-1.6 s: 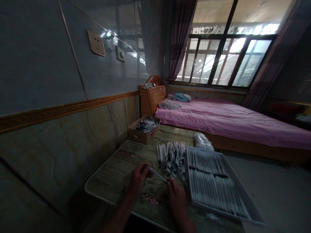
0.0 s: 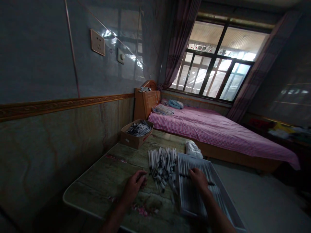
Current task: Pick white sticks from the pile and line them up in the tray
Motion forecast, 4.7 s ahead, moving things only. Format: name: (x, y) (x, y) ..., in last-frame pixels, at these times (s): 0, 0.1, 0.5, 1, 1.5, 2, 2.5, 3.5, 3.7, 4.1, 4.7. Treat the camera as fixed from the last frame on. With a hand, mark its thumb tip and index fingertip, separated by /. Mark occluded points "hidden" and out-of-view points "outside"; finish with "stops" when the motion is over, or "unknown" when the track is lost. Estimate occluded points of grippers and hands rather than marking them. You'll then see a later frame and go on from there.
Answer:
white pen-like stick: hidden hidden hidden hidden (148, 156) (137, 168) (134, 173) (130, 171) (130, 171) (131, 171) (133, 170)
left hand: (146, 176)/(146, 174) (146, 176)/(146, 174) (146, 177)/(146, 174) (147, 161)/(149, 158) (149, 160)/(147, 155) (143, 167)/(141, 171) (142, 173)/(139, 174) (135, 169)/(135, 171) (136, 169)/(135, 172) (136, 170)/(135, 172) (140, 172)/(139, 174)
right hand: (190, 170)/(189, 174) (191, 170)/(189, 172) (162, 190)/(157, 188) (157, 200)/(150, 196) (162, 197)/(157, 185) (163, 194)/(156, 189) (158, 188)/(155, 186) (161, 199)/(155, 197) (163, 201)/(157, 197) (163, 204)/(158, 197) (163, 199)/(159, 198)

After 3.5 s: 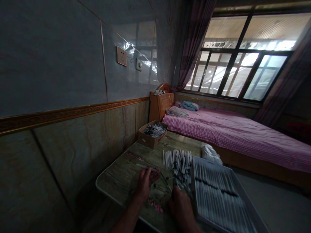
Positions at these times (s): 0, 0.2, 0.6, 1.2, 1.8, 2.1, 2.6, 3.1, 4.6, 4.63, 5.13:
white pen-like stick: (147, 168) (148, 168) (148, 168) (150, 168) (153, 171) (154, 171) (156, 173) (158, 175) (156, 175) (157, 175) (154, 174)
left hand: (151, 166)/(151, 169) (152, 167)/(152, 170) (153, 167)/(152, 170) (156, 169)/(155, 171) (154, 168)/(153, 171) (152, 167)/(150, 168) (158, 172)/(157, 172) (163, 176)/(160, 174) (164, 177)/(161, 176) stops
right hand: (176, 200)/(171, 197) (178, 201)/(172, 197) (179, 205)/(173, 197) (179, 200)/(175, 198) (162, 178)/(161, 182) (158, 187)/(153, 185) (170, 179)/(168, 178) (169, 180)/(167, 179) (168, 180)/(166, 179) (168, 180)/(166, 179) (167, 180)/(164, 183)

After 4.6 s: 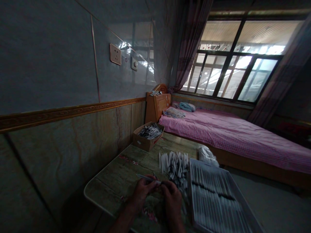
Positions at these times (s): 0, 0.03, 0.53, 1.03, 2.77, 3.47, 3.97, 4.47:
left hand: (159, 182)/(156, 181) (159, 182)/(156, 181) (159, 184)/(156, 182) (160, 184)/(156, 184) (161, 186)/(157, 185) (168, 177)/(167, 176) (187, 173)/(188, 170) (180, 170)/(182, 169)
right hand: (164, 185)/(162, 184) (164, 185)/(162, 184) (162, 186)/(160, 188) (163, 187)/(159, 187) (163, 186)/(160, 197) unknown

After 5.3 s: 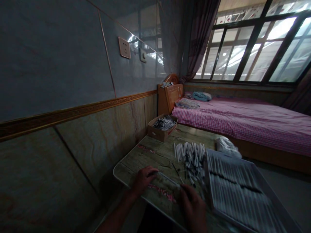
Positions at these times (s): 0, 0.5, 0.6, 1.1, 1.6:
right hand: (181, 190)/(179, 187) (181, 191)/(179, 188) (182, 191)/(180, 187) (180, 192)/(178, 189) (179, 194)/(174, 196)

